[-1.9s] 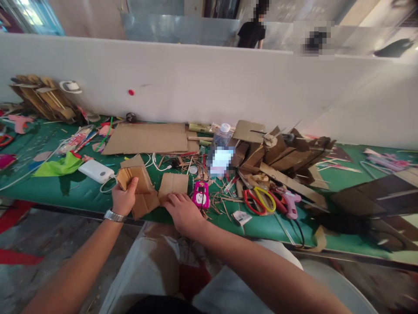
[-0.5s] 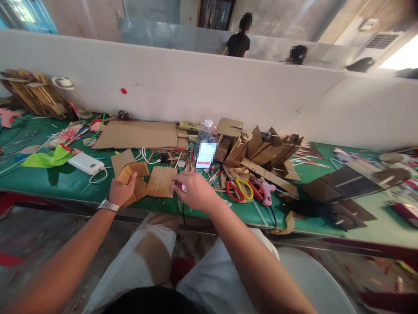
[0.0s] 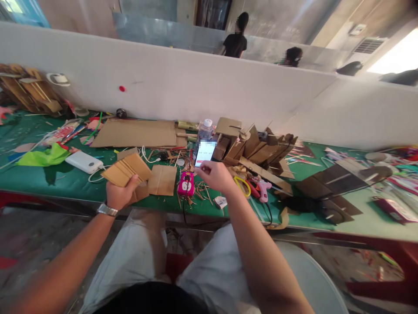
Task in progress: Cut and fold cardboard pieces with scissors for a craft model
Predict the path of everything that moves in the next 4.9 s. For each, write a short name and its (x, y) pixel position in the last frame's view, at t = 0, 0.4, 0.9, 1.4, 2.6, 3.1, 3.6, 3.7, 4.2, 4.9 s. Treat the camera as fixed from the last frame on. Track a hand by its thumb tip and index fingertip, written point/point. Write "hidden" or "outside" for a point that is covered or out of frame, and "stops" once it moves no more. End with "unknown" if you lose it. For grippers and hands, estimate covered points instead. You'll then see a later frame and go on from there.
stack of small cardboard pieces: (127, 169) (179, 173) (211, 173) (211, 181) stops
long cardboard strip: (136, 181) (136, 181) (127, 181) (131, 196) (135, 204) (147, 204) (152, 204) (151, 204) (155, 193) (118, 184)
left hand: (137, 177)/(133, 180) (163, 206)/(158, 194) (120, 207)/(134, 194) (101, 219)/(116, 228) (91, 203)/(91, 197) (104, 196)/(109, 192) (111, 199)/(118, 196) (112, 199)/(117, 196) (111, 191)/(125, 181) (108, 187)/(119, 183)
right hand: (193, 172)/(198, 177) (183, 183)/(184, 179) (217, 168)/(216, 162) (197, 163)/(194, 162) (178, 186)/(180, 177) (189, 184)/(190, 174) (192, 184)/(197, 174) (193, 183)/(197, 177) (194, 179)/(202, 168) (227, 174)/(225, 172)

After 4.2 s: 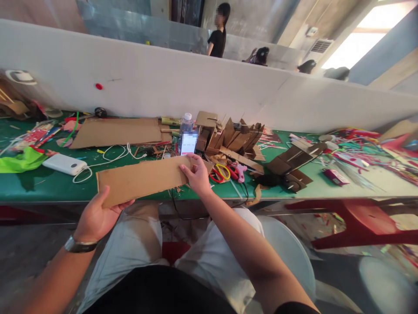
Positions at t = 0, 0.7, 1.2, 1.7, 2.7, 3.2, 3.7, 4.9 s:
long cardboard strip: (145, 180) (108, 177) (145, 138) (147, 137) (152, 135) (156, 140) stops
red and yellow scissors: (219, 172) (219, 172) (219, 172) (218, 161) (158, 156) stops
left hand: (103, 182)/(114, 174) (98, 181)/(109, 177) (133, 141)/(139, 144) unknown
right hand: (180, 165)/(186, 156) (210, 160)/(208, 159) (217, 176)/(218, 164) (222, 171)/(222, 163) (159, 166)/(161, 172) (160, 168)/(161, 171) (161, 165)/(163, 172) (161, 165)/(164, 173)

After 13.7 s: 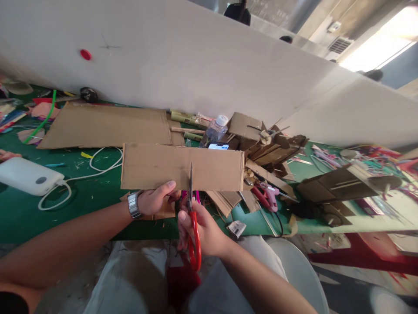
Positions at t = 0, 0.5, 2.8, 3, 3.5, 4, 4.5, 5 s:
long cardboard strip: (183, 168) (183, 168) (188, 175) (189, 175) (189, 173) (202, 170) (229, 172) (226, 175)
red and yellow scissors: (193, 215) (193, 215) (197, 220) (196, 219) (195, 217) (201, 211) (214, 207) (215, 212)
left hand: (176, 180)/(174, 202) (175, 180)/(171, 202) (173, 183)/(182, 200) (176, 183)/(180, 206) (169, 182)/(177, 204) (167, 183)/(177, 196) (170, 167)/(166, 191) (176, 173)/(173, 183)
right hand: (174, 215)/(179, 214) (180, 213)/(180, 215) (178, 224)/(187, 221) (182, 223)/(186, 219) (180, 222)/(182, 217) (180, 221)/(189, 209) (189, 213)/(201, 209) (195, 212)/(200, 215)

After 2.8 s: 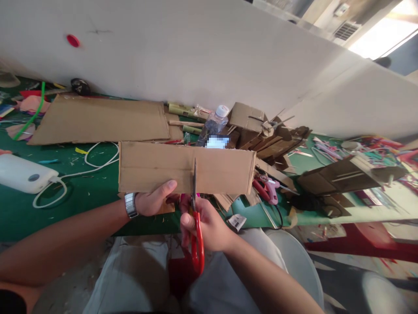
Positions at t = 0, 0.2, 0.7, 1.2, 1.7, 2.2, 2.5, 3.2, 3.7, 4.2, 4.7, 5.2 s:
long cardboard strip: (187, 169) (188, 169) (188, 168) (201, 164) (230, 166) (226, 168) (218, 165) (213, 162) (229, 168) (226, 168) (227, 194) (232, 179)
red and yellow scissors: (197, 215) (196, 215) (195, 212) (201, 206) (214, 202) (215, 207) (218, 207) (215, 204) (222, 212) (237, 218) (270, 239) (270, 223)
left hand: (172, 178)/(181, 195) (175, 178)/(180, 201) (168, 177)/(176, 199) (165, 178)/(177, 191) (167, 162)/(164, 186) (175, 168)/(172, 178) (174, 168)/(171, 157) (170, 166)/(166, 157) (170, 165)/(166, 179) (174, 190)/(172, 182) (174, 174)/(184, 168) (157, 162)/(184, 178)
right hand: (177, 221)/(186, 216) (181, 220)/(186, 215) (179, 219)/(182, 213) (179, 217)/(188, 204) (189, 209)/(201, 203) (195, 207)/(200, 210) (198, 204)/(200, 207) (198, 201)/(200, 203) (207, 216)/(200, 208) (232, 234)/(215, 201) (307, 218)/(262, 174) (264, 188)/(271, 172)

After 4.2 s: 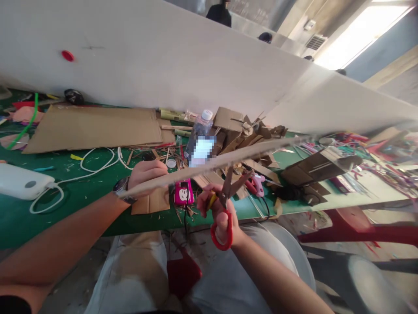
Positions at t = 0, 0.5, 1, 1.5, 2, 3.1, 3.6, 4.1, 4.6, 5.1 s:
long cardboard strip: (212, 163) (214, 185) (218, 171) (207, 158) (186, 158) (181, 160) (182, 162) (185, 158) (166, 138) (166, 140)
red and yellow scissors: (223, 204) (249, 217) (252, 207) (240, 200) (228, 194) (221, 195) (220, 196) (215, 196) (199, 192) (185, 194)
left hand: (168, 184)/(166, 179) (167, 172)/(177, 166) (151, 160)/(177, 174) (163, 158)/(164, 162) (162, 162)/(172, 178) (168, 163)/(170, 177) unknown
right hand: (218, 216)/(205, 193) (274, 195)/(241, 165) (245, 177)/(251, 164) (235, 176)/(224, 177) (212, 175)/(204, 184) (207, 177)/(197, 179) (203, 179)/(196, 194) (205, 173)/(194, 181) (180, 194)/(189, 179) (179, 196)/(178, 180)

